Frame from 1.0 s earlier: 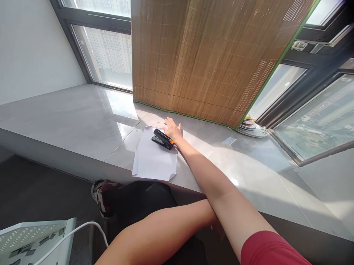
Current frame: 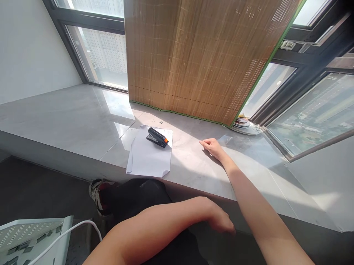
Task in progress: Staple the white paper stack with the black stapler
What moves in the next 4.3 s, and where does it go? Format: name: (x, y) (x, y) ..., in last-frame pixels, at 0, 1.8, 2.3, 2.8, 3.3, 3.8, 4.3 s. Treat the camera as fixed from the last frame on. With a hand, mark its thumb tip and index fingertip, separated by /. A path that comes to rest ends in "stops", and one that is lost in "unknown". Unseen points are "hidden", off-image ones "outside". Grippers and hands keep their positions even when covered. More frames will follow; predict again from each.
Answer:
black stapler: (158, 138) (157, 136) (191, 142) (194, 143) (196, 145) stops
white paper stack: (150, 154) (152, 155) (188, 158) (197, 161) stops
left hand: (220, 230)/(228, 242) (209, 234)/(217, 236) (227, 250)/(221, 245) (206, 141)/(200, 148) (176, 144)/(178, 141) (179, 146)/(180, 143) (172, 138)/(176, 138)
right hand: (199, 141)/(210, 147) (161, 144)/(161, 140) (193, 149)/(193, 146) unknown

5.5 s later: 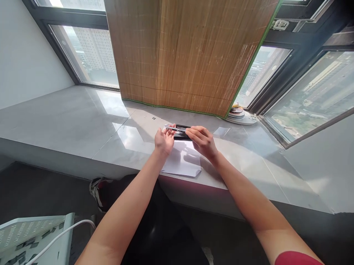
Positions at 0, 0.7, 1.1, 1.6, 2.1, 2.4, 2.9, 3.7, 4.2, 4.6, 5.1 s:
black stapler: (182, 132) (187, 134) (185, 139) stops
small strip of staples: (154, 118) (154, 118) (154, 118) (154, 118) (154, 118) (154, 118) (154, 118) (159, 122) (163, 125) (166, 131) (167, 131)
small strip of staples: hidden hidden hidden hidden (213, 119) (220, 128) (217, 127) stops
left hand: (160, 128)/(169, 126) (161, 125)/(160, 123) (179, 125)/(172, 121) (197, 141)/(191, 129) (179, 124)/(177, 128) (175, 123)/(173, 128) (158, 119)/(160, 125) (154, 123)/(157, 121) (163, 122)/(162, 122) (171, 132)/(168, 131) (171, 131)/(169, 128)
right hand: (190, 137)/(183, 134) (187, 138)/(187, 134) (187, 136)/(189, 128) (192, 145)/(190, 141) (211, 122)/(212, 122) (216, 128)/(215, 128) (218, 126)/(217, 127) (199, 128)/(200, 130) (197, 130)/(197, 131) (193, 133)/(194, 135) (193, 134)/(194, 135)

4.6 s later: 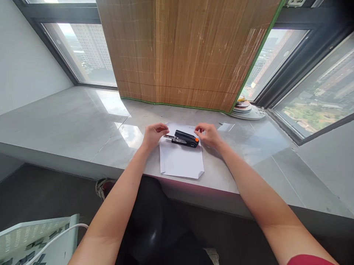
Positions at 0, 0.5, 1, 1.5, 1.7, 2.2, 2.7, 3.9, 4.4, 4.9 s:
black stapler: (185, 139) (185, 139) (185, 139) (185, 139) (185, 139) (185, 139) (186, 139) (209, 123) (210, 126) (206, 129)
left hand: (171, 132)/(169, 131) (171, 131)/(169, 127) (172, 132)/(170, 127) (171, 138)/(172, 137) (171, 137)/(172, 137) (169, 138)/(170, 137) (168, 137)/(165, 136) (186, 126)/(187, 127) (189, 133)/(191, 129) (190, 134)/(194, 130)
right hand: (195, 132)/(196, 134) (195, 132)/(197, 134) (196, 132)/(197, 134) (195, 133)/(196, 135) (194, 134)/(196, 135) (188, 143)/(189, 140) (188, 142)/(190, 141) (212, 123)/(209, 117) (211, 125)/(207, 120) (206, 128)/(202, 124)

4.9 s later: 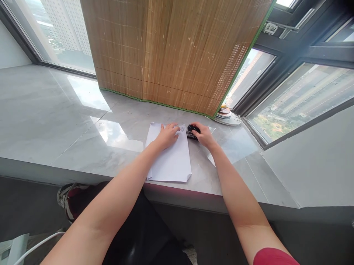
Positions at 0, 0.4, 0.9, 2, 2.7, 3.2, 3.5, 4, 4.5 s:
black stapler: (193, 132) (192, 132) (191, 132) (189, 133) (197, 128) (191, 124) (169, 134) stops
left hand: (176, 135)/(181, 132) (183, 143)/(187, 136) (186, 147)/(190, 141) (186, 147)/(190, 142) (186, 146)/(190, 141) (162, 118)/(165, 125) (151, 119)/(155, 127) (142, 116)/(149, 125) (144, 116)/(150, 125)
right hand: (192, 131)/(189, 126) (193, 131)/(188, 126) (189, 127)/(185, 124) (186, 129)/(183, 127) (198, 130)/(196, 123) (189, 126)/(191, 122) (167, 138)/(169, 133) (200, 125)/(200, 132) (172, 143)/(169, 130)

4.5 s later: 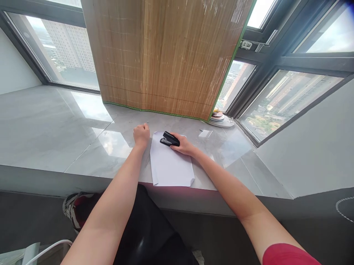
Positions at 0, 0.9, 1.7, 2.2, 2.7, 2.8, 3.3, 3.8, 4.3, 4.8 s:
black stapler: (170, 140) (201, 145) (201, 145) (195, 145) (141, 138) (136, 137) (140, 137) (139, 136) (142, 139) (141, 140)
white paper stack: (171, 160) (200, 164) (200, 164) (196, 165) (134, 159) (127, 158) (137, 158) stops
left hand: (144, 124)/(150, 131) (150, 126)/(154, 134) (157, 134)/(151, 128) (144, 121)/(137, 115) (198, 168)/(201, 167) (200, 173)/(205, 173) (175, 152)/(178, 150) (121, 138)/(120, 138) (119, 140)/(121, 138) (113, 143)/(114, 139)
right hand: (171, 146)/(167, 134) (218, 143)/(219, 148) (201, 136)/(200, 133) (192, 135)/(191, 132) (140, 129)/(141, 126) (138, 129)/(139, 126) (147, 130)/(146, 124) (142, 143)/(146, 139) (148, 143)/(145, 141) (153, 140)/(144, 140)

